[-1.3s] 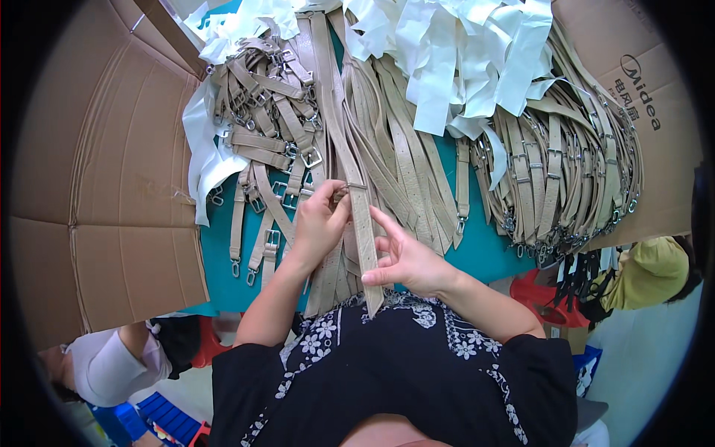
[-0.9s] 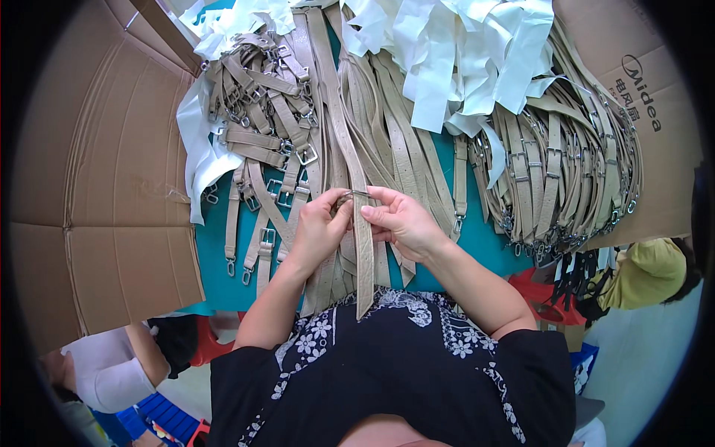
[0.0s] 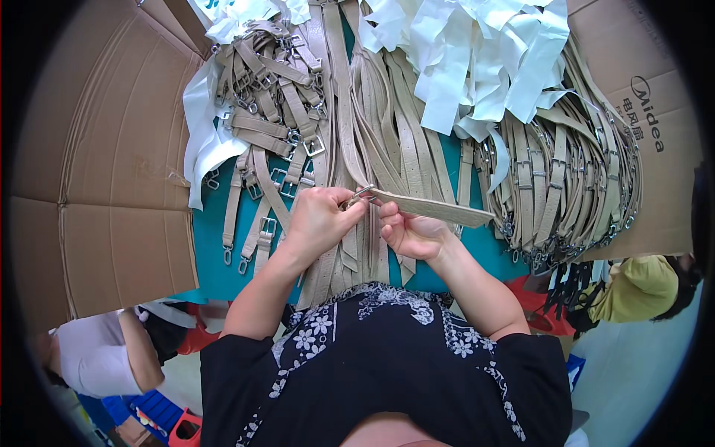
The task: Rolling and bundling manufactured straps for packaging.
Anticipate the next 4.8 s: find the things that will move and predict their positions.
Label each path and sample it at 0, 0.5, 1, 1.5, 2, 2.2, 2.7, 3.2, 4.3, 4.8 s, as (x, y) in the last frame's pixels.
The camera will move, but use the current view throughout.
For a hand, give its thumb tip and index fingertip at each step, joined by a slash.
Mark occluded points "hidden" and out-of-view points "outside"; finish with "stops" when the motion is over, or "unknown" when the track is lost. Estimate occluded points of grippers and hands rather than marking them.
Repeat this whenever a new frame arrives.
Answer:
long beige strap with buckle: (350, 156) (349, 161) (381, 146) (366, 141) (361, 135) (360, 140) (366, 140) (374, 147) hidden hidden
left hand: (362, 201)/(351, 207) (363, 205)/(355, 204) (354, 235)/(344, 228) (356, 202)/(346, 191) (348, 185)/(330, 179) (349, 195)/(329, 188) (350, 216)/(333, 211) (384, 281)/(369, 290) (379, 31)/(378, 34) (366, 150)/(353, 153)
right hand: (393, 195)/(369, 193) (391, 197)/(367, 197) (376, 173)/(372, 183) (362, 169)/(367, 183) (352, 178)/(354, 193) (352, 177)/(350, 193) (367, 164)/(362, 182) (399, 163)/(390, 171) (546, 104)/(547, 97) (340, 116)/(361, 102)

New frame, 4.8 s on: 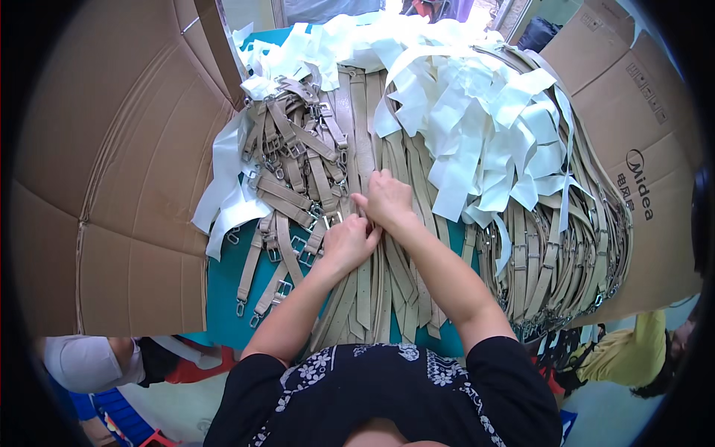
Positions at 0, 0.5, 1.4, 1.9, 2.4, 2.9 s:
long beige strap with pointed tip: (365, 173) (373, 185) (372, 208) (389, 204) (386, 204) (372, 213)
short beige buckle strap with clasp: hidden hidden (321, 190) (328, 240) (333, 286) (361, 283)
left hand: (379, 229)/(366, 228) (386, 233)/(395, 240) (325, 174)/(329, 166) (328, 215)/(310, 220) (328, 266)/(354, 259) (366, 285)/(363, 270)
right hand: (358, 192)/(379, 181) (368, 138)/(365, 138) (394, 282)/(388, 290) (424, 256)/(411, 266) (407, 259)/(403, 264) (386, 274)/(377, 271)

